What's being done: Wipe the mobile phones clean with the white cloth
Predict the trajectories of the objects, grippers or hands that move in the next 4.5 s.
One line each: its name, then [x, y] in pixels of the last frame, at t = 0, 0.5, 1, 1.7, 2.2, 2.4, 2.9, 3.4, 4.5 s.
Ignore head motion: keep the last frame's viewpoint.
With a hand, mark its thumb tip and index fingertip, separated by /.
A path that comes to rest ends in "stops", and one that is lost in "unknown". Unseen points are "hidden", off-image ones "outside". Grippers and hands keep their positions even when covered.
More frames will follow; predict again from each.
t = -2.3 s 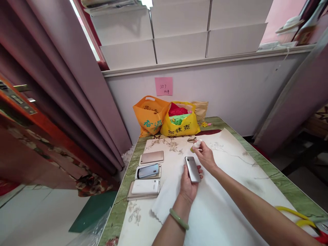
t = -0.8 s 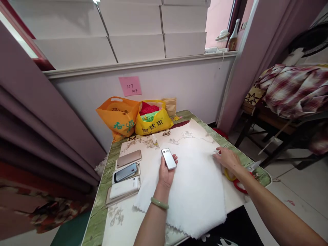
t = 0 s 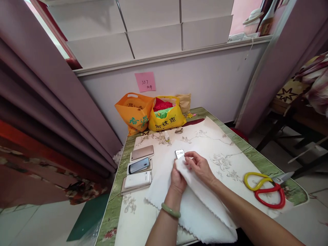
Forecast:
right hand: [188, 157]/[188, 157] [188, 182]/[180, 171] [186, 179]/[182, 163] [193, 192]/[186, 176] [191, 180]/[185, 166] [192, 191]/[184, 176] [191, 180]/[186, 165] [186, 166]/[182, 154] [190, 187]/[183, 173]

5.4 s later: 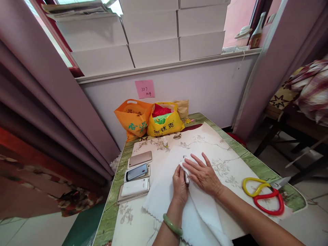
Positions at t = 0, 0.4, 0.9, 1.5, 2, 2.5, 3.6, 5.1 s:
white cloth: [192, 206] [190, 210] [190, 210] [190, 212] [191, 207] [191, 208] [188, 213] [191, 209]
right hand: [189, 176]/[183, 165] [192, 197]/[184, 184] [190, 191]/[184, 177] [187, 189]/[182, 173] [186, 174]/[183, 159] [186, 177]/[183, 162] [192, 200]/[186, 182] [188, 167]/[185, 158]

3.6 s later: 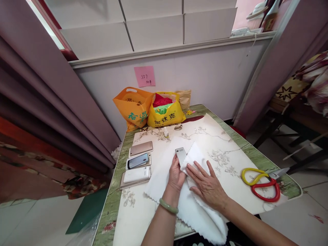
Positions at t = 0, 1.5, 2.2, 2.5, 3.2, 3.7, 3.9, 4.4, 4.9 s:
silver keypad phone: [181, 158] [187, 163] [185, 165] [184, 159] [184, 161] [185, 160] [185, 160] [184, 158] [184, 162]
white cloth: [188, 198] [191, 194] [191, 193] [189, 196] [191, 194] [200, 189] [196, 195] [193, 196] [191, 196]
left hand: [180, 156]/[180, 150] [187, 160]/[185, 153] [184, 160]/[182, 153] stops
right hand: [191, 187]/[186, 171] [189, 156]/[186, 148] [187, 162]/[185, 148] [188, 182]/[184, 166] [189, 161]/[187, 153] [219, 151]/[218, 148] [201, 162]/[197, 158] [189, 172]/[182, 166] [187, 163]/[182, 153]

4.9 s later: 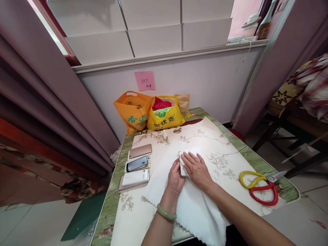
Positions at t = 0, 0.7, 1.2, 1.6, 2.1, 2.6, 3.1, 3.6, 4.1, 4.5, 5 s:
silver keypad phone: [183, 165] [185, 166] [187, 171] [181, 168] [186, 170] [185, 166] [185, 168] [182, 168] [181, 166] [181, 166] [182, 168]
white cloth: [190, 200] [192, 197] [192, 200] [191, 201] [191, 201] [191, 200] [192, 200] [197, 196] [195, 197] [192, 200] [189, 198]
left hand: [181, 162]/[180, 158] [183, 162]/[183, 155] [186, 164]/[187, 160] [177, 160]/[184, 160] [183, 161]/[185, 160] [182, 160]/[186, 159] [181, 160]/[186, 163] [176, 159]/[184, 160] [176, 158]/[184, 156] stops
right hand: [186, 166]/[181, 156] [188, 160]/[183, 153] [189, 164]/[182, 156] [190, 177]/[181, 170] [189, 177]/[181, 168] [196, 186]/[185, 177] [194, 183]/[192, 176] [224, 156]/[228, 158] [197, 166]/[192, 163] [190, 174]/[183, 163] [182, 171]/[180, 155]

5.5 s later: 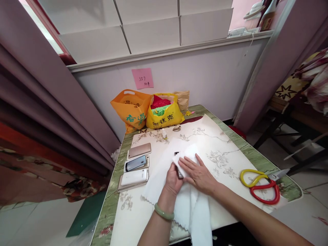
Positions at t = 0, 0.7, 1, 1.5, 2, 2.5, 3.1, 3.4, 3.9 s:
right hand: [184, 178]/[178, 162] [179, 176]/[175, 159] [178, 181]/[178, 160] [179, 181]/[176, 162] [184, 206]/[181, 178] [177, 183]/[176, 162] [175, 172]/[176, 155] [181, 202]/[179, 175] [178, 187]/[177, 165]

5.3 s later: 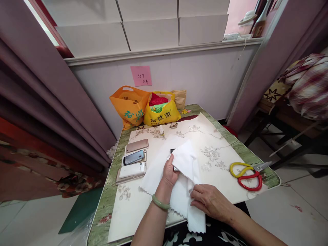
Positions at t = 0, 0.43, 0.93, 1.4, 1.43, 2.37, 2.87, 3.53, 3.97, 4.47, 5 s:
white cloth: [181, 183] [188, 186] [187, 192] [188, 191] [188, 191] [187, 193] [179, 186] [171, 174] [170, 174] [171, 175] [172, 176]
left hand: [174, 154]/[179, 153] [175, 155]/[179, 153] [166, 154]/[177, 152] [167, 154]/[175, 155] [168, 154]/[175, 155] [174, 159]/[176, 154] [174, 158]/[178, 153] [173, 154]/[180, 151] [171, 153]/[177, 151] [168, 156]/[172, 156] [169, 154]/[174, 152]
right hand: [192, 203]/[194, 202] [217, 193]/[220, 197] [172, 170]/[172, 155] [170, 178]/[170, 157] [170, 178]/[170, 157] [177, 170]/[173, 158] [175, 169]/[174, 155] [172, 172]/[171, 157] [174, 162]/[174, 149] [169, 180]/[166, 163] [172, 170]/[172, 155]

